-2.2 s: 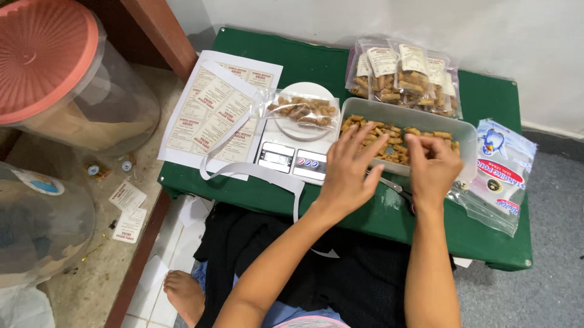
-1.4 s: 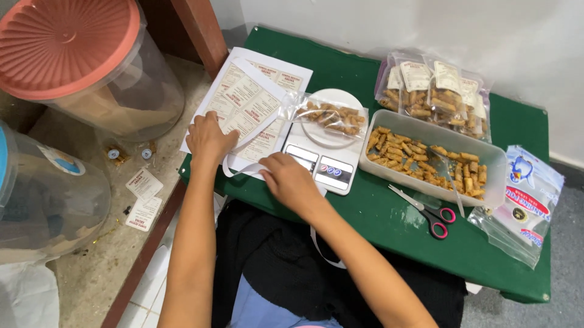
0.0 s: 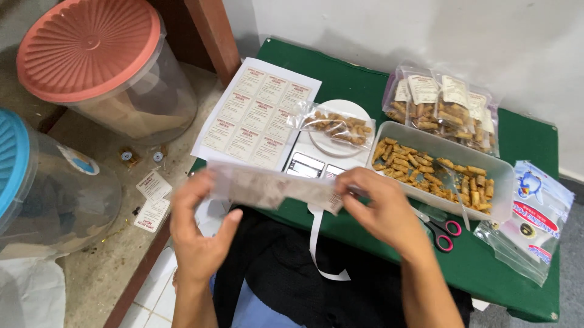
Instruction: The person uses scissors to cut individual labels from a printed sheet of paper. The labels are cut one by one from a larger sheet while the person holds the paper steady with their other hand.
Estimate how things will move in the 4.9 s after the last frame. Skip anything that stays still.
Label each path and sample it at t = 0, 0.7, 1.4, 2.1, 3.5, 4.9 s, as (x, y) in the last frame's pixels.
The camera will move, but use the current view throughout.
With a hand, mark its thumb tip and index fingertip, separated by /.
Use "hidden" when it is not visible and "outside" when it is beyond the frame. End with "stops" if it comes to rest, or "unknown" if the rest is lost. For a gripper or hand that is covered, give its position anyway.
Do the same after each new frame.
partly cut label sheet with trailing white margin: (272, 187) (381, 199) (393, 164) (401, 163) (370, 154) (382, 170)
scissors with black and pink handles: (433, 225) (433, 225) (433, 225) (433, 229) (426, 282) (443, 249)
left hand: (237, 211)/(209, 181) (346, 201)/(350, 192) (413, 183)/(414, 174) (413, 199)/(402, 207) (396, 188)/(390, 165) (409, 208)/(403, 186)
right hand: (346, 195)/(336, 192) (454, 206)/(454, 194) (494, 193)/(496, 188) (443, 243)/(443, 225) (432, 314)/(398, 278) (439, 274)/(416, 245)

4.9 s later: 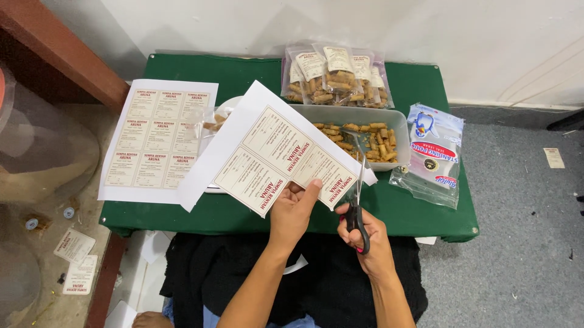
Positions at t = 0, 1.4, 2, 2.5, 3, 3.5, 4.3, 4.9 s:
partly cut label sheet with trailing white margin: (272, 157) (271, 159) (277, 154) (288, 141) (297, 126) (302, 114) (303, 113) (307, 105)
scissors with black and pink handles: (357, 210) (356, 211) (364, 216) (367, 220) (369, 213) (364, 203) (361, 203) (351, 201)
left hand: (316, 182)/(308, 163) (318, 185)/(312, 166) (319, 183)/(314, 162) (322, 180)/(322, 154) (325, 169)/(327, 147) (329, 157)/(327, 137) (327, 159)/(328, 139) (325, 146)/(280, 111)
right hand: (353, 234)/(338, 213) (353, 234)/(338, 214) (358, 238)/(345, 220) (364, 244)/(352, 226) (365, 238)/(356, 223) (360, 229)/(353, 211) (356, 227)/(351, 212) (341, 223)/(339, 209)

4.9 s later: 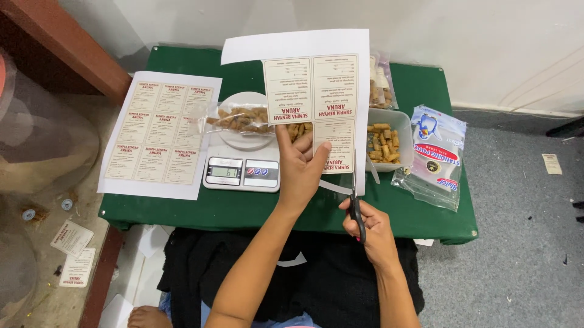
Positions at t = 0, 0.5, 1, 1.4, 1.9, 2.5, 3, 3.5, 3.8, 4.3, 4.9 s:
partly cut label sheet with trailing white margin: (314, 102) (309, 104) (314, 106) (319, 111) (321, 113) (322, 113) (323, 113) (325, 114) (324, 116) (326, 121) (327, 120)
scissors with black and pink handles: (355, 200) (356, 203) (359, 206) (363, 205) stops
left hand: (330, 144)/(286, 108) (327, 149)/(325, 138) (335, 160)/(328, 122) (340, 169)/(336, 129) (340, 171)/(336, 127) (341, 170)/(338, 126) (340, 173)/(338, 128) (343, 174)/(341, 128) (343, 174)/(342, 128) (344, 178)/(344, 132) (345, 179)/(344, 133)
right hand: (343, 222)/(341, 208) (347, 224)/(342, 212) (350, 228)/(344, 214) (357, 230)/(346, 211) stops

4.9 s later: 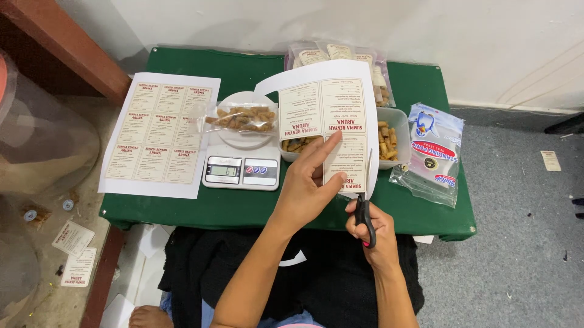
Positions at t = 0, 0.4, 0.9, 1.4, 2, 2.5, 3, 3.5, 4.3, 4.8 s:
partly cut label sheet with trailing white margin: (324, 117) (326, 121) (329, 123) (330, 123) (333, 127) (335, 129) (334, 133) (334, 140) stops
scissors with black and pink handles: (363, 201) (365, 201) (367, 202) (367, 202) (368, 204) (369, 204) (368, 205) (370, 208) (373, 213) (372, 215)
left hand: (342, 175)/(341, 130) (344, 178)/(345, 132) (344, 181)/(346, 135) (344, 183)/(346, 137) (345, 184)/(348, 139) (346, 187)/(350, 141) (347, 182)/(350, 147) (349, 179)/(347, 143) (348, 182)/(347, 145) (349, 185)/(348, 148)
right hand: (355, 226)/(346, 211) (356, 225)/(348, 210) (361, 226)/(350, 209) (357, 225)/(349, 209) (361, 225)/(351, 211) (362, 226)/(352, 210) (360, 228)/(351, 215) (368, 235)/(350, 218) stops

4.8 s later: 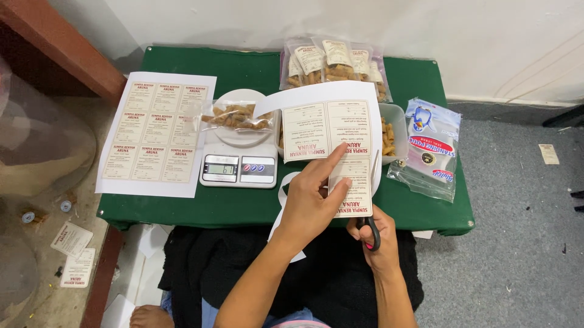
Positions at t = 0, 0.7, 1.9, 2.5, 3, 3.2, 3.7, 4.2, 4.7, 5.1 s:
partly cut label sheet with trailing white margin: (328, 140) (333, 141) (336, 141) (338, 145) (338, 148) (338, 149) (340, 149) (346, 150) (348, 148) (354, 150)
scissors with black and pink handles: (370, 211) (372, 211) (374, 210) (375, 215) (376, 215) (377, 216) (375, 216) (380, 217) stops
left hand: (345, 182)/(344, 144) (346, 184)/(348, 147) (347, 188)/(350, 151) (350, 192)/(352, 153) (350, 193)/(352, 156) (351, 195)/(352, 158) (350, 195)/(353, 157) (351, 197)/(360, 158) stops
right hand: (365, 230)/(346, 209) (367, 230)/(348, 210) (365, 227)/(350, 209) (353, 229)/(351, 208) (358, 230)/(353, 201) (360, 231)/(353, 207) (355, 230)/(352, 205) (369, 235)/(359, 207) (372, 236)/(358, 211) (376, 241)/(372, 231)

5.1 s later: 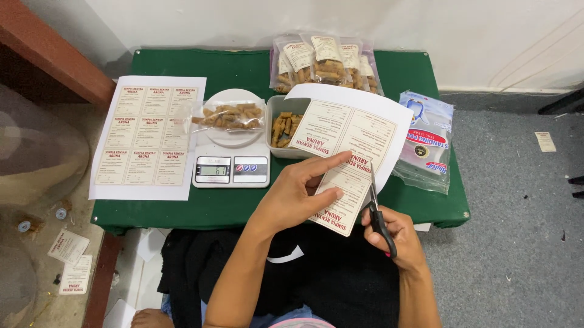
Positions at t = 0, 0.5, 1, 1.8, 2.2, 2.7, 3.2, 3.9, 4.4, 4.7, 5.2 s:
partly cut label sheet with trailing white margin: (342, 146) (347, 145) (357, 140) (367, 141) (367, 143) (368, 143) (369, 144) stops
scissors with black and pink handles: (377, 211) (380, 211) (386, 213) (390, 215) (387, 216) (384, 215) (384, 215) (382, 217) stops
left hand: (338, 191)/(350, 154) (334, 189)/(348, 150) (334, 187)/(357, 147) (339, 186)/(368, 148) (338, 188)/(367, 151) (338, 189)/(366, 151) (337, 189)/(366, 153) stops
right hand: (369, 236)/(365, 226) (373, 236)/(371, 224) (384, 242)/(381, 231) (389, 244)/(384, 234) (390, 245)/(382, 235) (386, 245)/(378, 234) (385, 244)/(378, 235) (389, 250)/(376, 238) (382, 246)/(373, 236) stops

